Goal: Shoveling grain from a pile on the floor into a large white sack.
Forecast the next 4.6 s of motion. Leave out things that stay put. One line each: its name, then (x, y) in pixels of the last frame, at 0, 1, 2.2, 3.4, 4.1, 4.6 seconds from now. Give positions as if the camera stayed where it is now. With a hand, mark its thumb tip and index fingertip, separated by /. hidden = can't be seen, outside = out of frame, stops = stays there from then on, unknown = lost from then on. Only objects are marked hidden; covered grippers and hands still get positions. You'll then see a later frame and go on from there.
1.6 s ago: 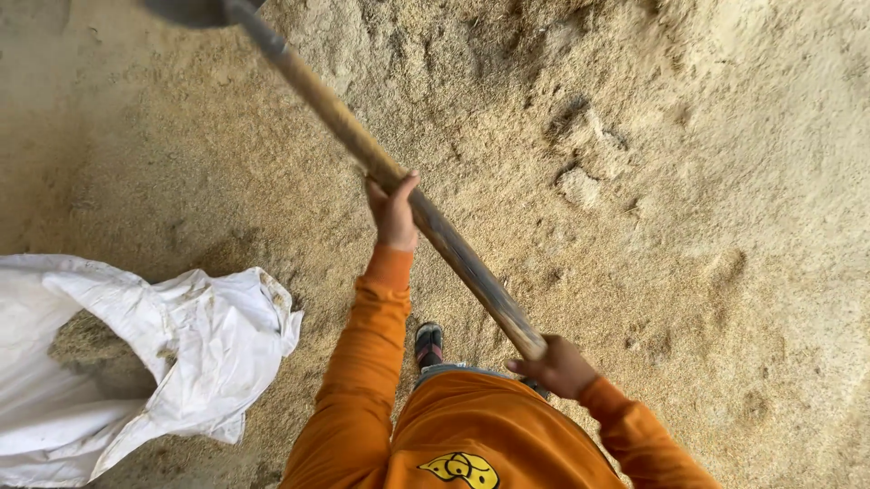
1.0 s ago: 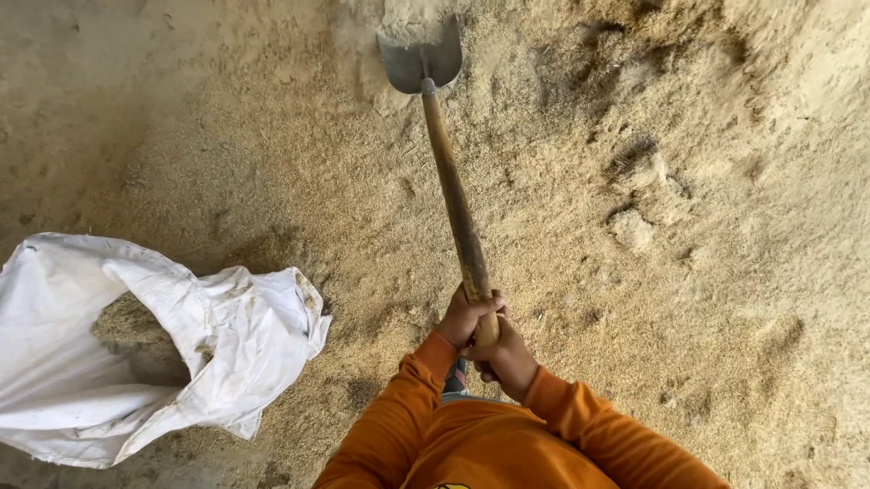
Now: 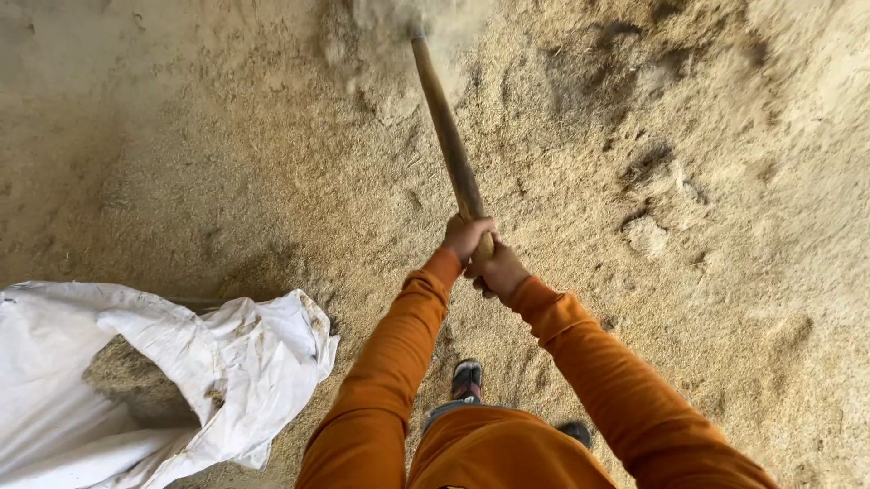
metal shovel with wooden handle: (438, 109) (560, 287) outside outside (459, 395) (679, 368)
left hand: (490, 226)/(489, 229) (562, 268)/(559, 276) (367, 482)/(379, 464) outside (509, 424)/(503, 425) outside/(666, 472)
right hand: (466, 267)/(467, 259) outside outside/(638, 488) outside outside outside

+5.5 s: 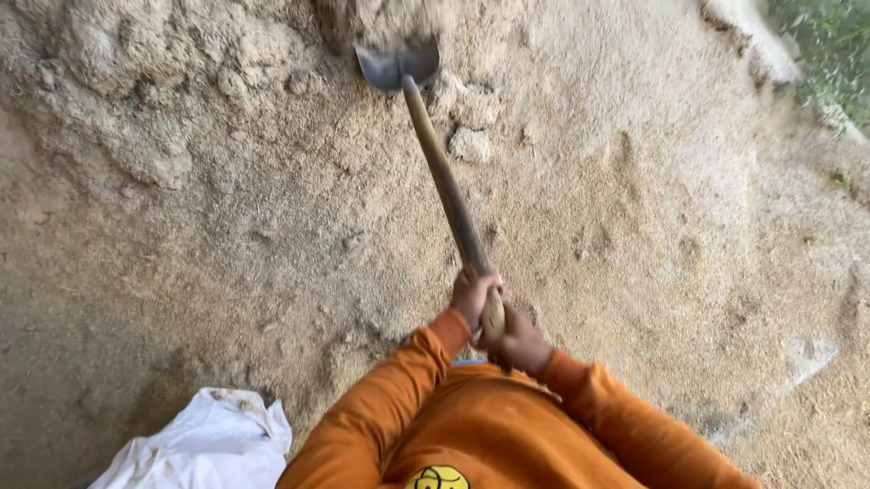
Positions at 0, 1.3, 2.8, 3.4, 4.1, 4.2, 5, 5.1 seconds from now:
metal shovel with wooden handle: (435, 158) (482, 138) (469, 199) (287, 407) outside outside (301, 450) (306, 414)
left hand: (496, 277)/(492, 275) (486, 236)/(486, 237) (449, 187)/(456, 198) (330, 352)/(341, 358) outside outside (330, 406)/(341, 404) (344, 375)/(348, 373)
right hand: (476, 340)/(482, 317) (566, 320)/(584, 316) (684, 260)/(695, 264) (561, 261)/(560, 244) (410, 368)/(402, 341) (397, 392)/(398, 367) (561, 309)/(560, 304) (585, 317)/(584, 315)

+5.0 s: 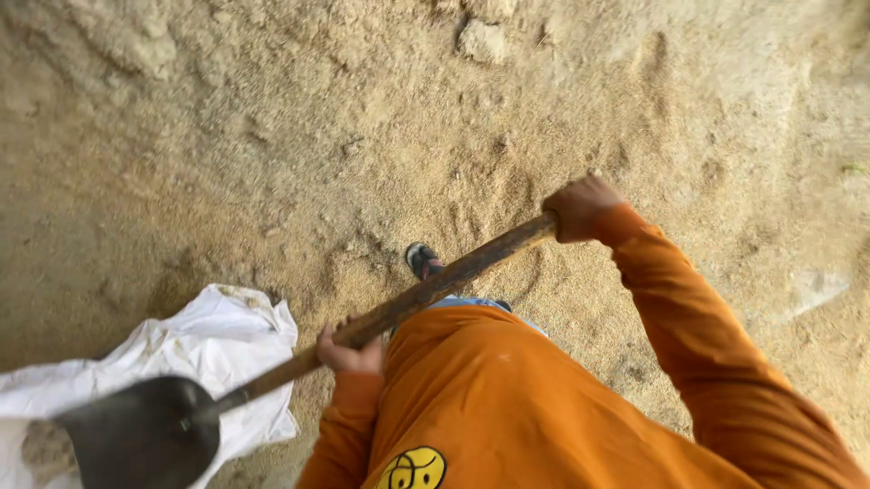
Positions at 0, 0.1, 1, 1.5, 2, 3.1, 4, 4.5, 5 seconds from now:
metal shovel with wooden handle: (302, 363) (303, 331) outside outside outside (250, 189) (225, 444) (257, 456) (167, 423)
left hand: (329, 323)/(339, 322) (339, 296)/(343, 293) (264, 70)/(251, 55) (240, 90)/(234, 86) (285, 65)/(280, 72) (308, 177)/(309, 186) (268, 365)/(272, 367) (293, 386)/(301, 384) (268, 332)/(272, 328)
right hand: (557, 230)/(556, 224) (581, 238)/(581, 235) (333, 210)/(354, 196) (237, 152)/(248, 140) (269, 133)/(284, 121) (530, 241)/(540, 233) (459, 220)/(458, 206) (480, 258)/(471, 245) (487, 251)/(477, 242)

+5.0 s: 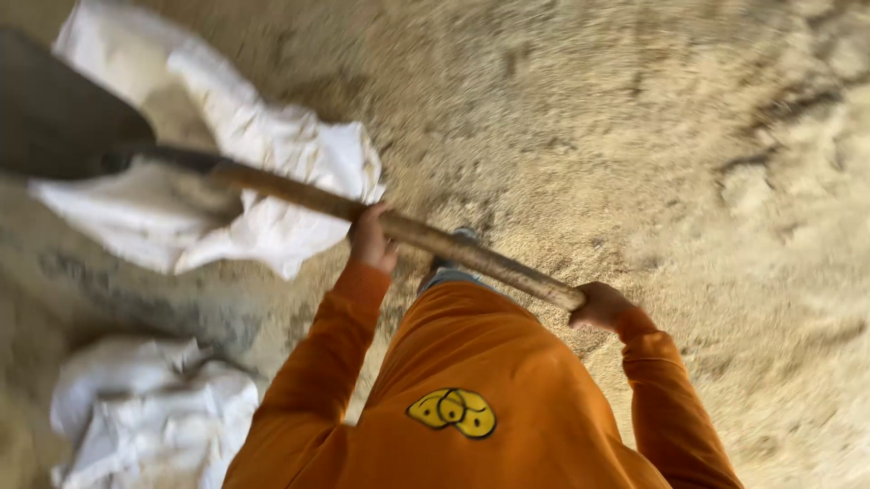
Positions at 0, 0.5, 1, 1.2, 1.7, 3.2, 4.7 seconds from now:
metal shovel with wooden handle: (265, 183) (428, 27) (661, 59) (654, 88) (625, 65) (599, 47) (541, 119)
left hand: (382, 204)/(383, 204) (476, 80)/(479, 86) (620, 227)/(617, 218) (615, 267)/(614, 254) (610, 203)/(606, 204) (581, 209)/(579, 199) (582, 172)/(575, 178)
right hand: (569, 328)/(567, 313) (575, 365)/(575, 342) (578, 263)/(577, 259) (577, 306)/(570, 301) (556, 239)/(554, 239) (544, 224)/(549, 220) (639, 381)/(661, 387)

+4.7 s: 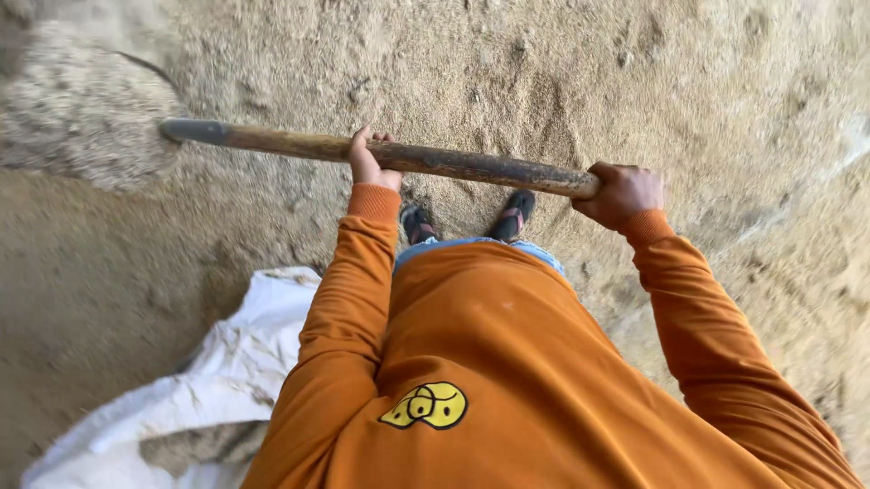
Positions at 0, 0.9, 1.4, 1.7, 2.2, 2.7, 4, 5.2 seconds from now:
metal shovel with wooden handle: (285, 143) (354, 433) (374, 439) (333, 430) (341, 445) (165, 268) (171, 57) (382, 87)
left hand: (365, 127)/(368, 135) (371, 361)/(374, 356) (391, 356)/(395, 355) (378, 326)/(379, 328) (386, 347)/(390, 342) (301, 227)/(306, 224) (343, 163)/(325, 154) (398, 75)/(402, 90)
right hand: (573, 199)/(590, 182) (537, 211)/(538, 182) (550, 224)/(539, 199) (554, 207)/(552, 195) (557, 229)/(547, 208) (566, 254)/(543, 239) (357, 230)/(346, 222) (622, 194)/(629, 187)

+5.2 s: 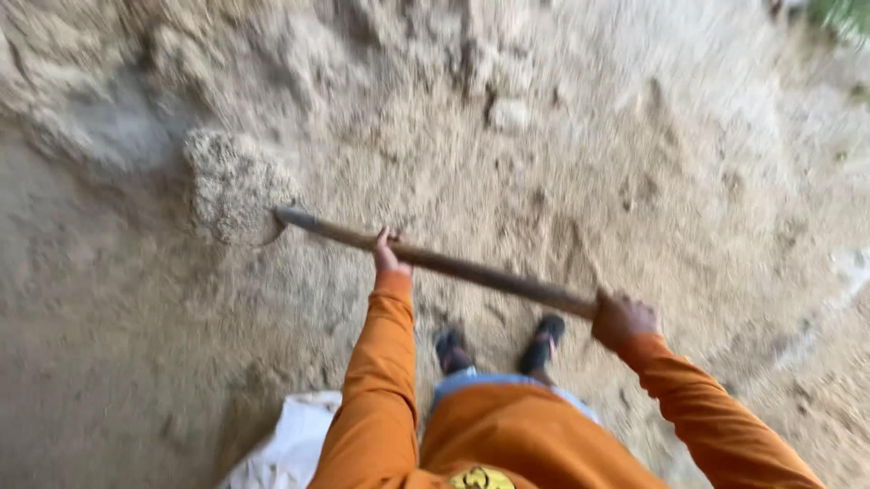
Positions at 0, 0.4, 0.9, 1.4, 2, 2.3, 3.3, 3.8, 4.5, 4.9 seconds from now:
metal shovel with wooden handle: (367, 243) (354, 331) outside outside outside outside (392, 241) (334, 203) (344, 192) (372, 210)
left hand: (382, 228)/(386, 239) (387, 299)/(392, 307) (366, 449)/(373, 451) outside outside (376, 449)/(379, 450) (527, 302)/(513, 300) (461, 262)/(449, 261) (456, 264)/(439, 275) (373, 201)/(386, 206)
right hand: (594, 317)/(600, 309) (640, 275)/(643, 273) (579, 268)/(568, 257) (544, 299)/(534, 290) (561, 297)/(547, 296) (575, 299)/(551, 279) (568, 388)/(530, 354) (481, 312)/(470, 302) (489, 292)/(489, 279) (560, 328)/(552, 304)

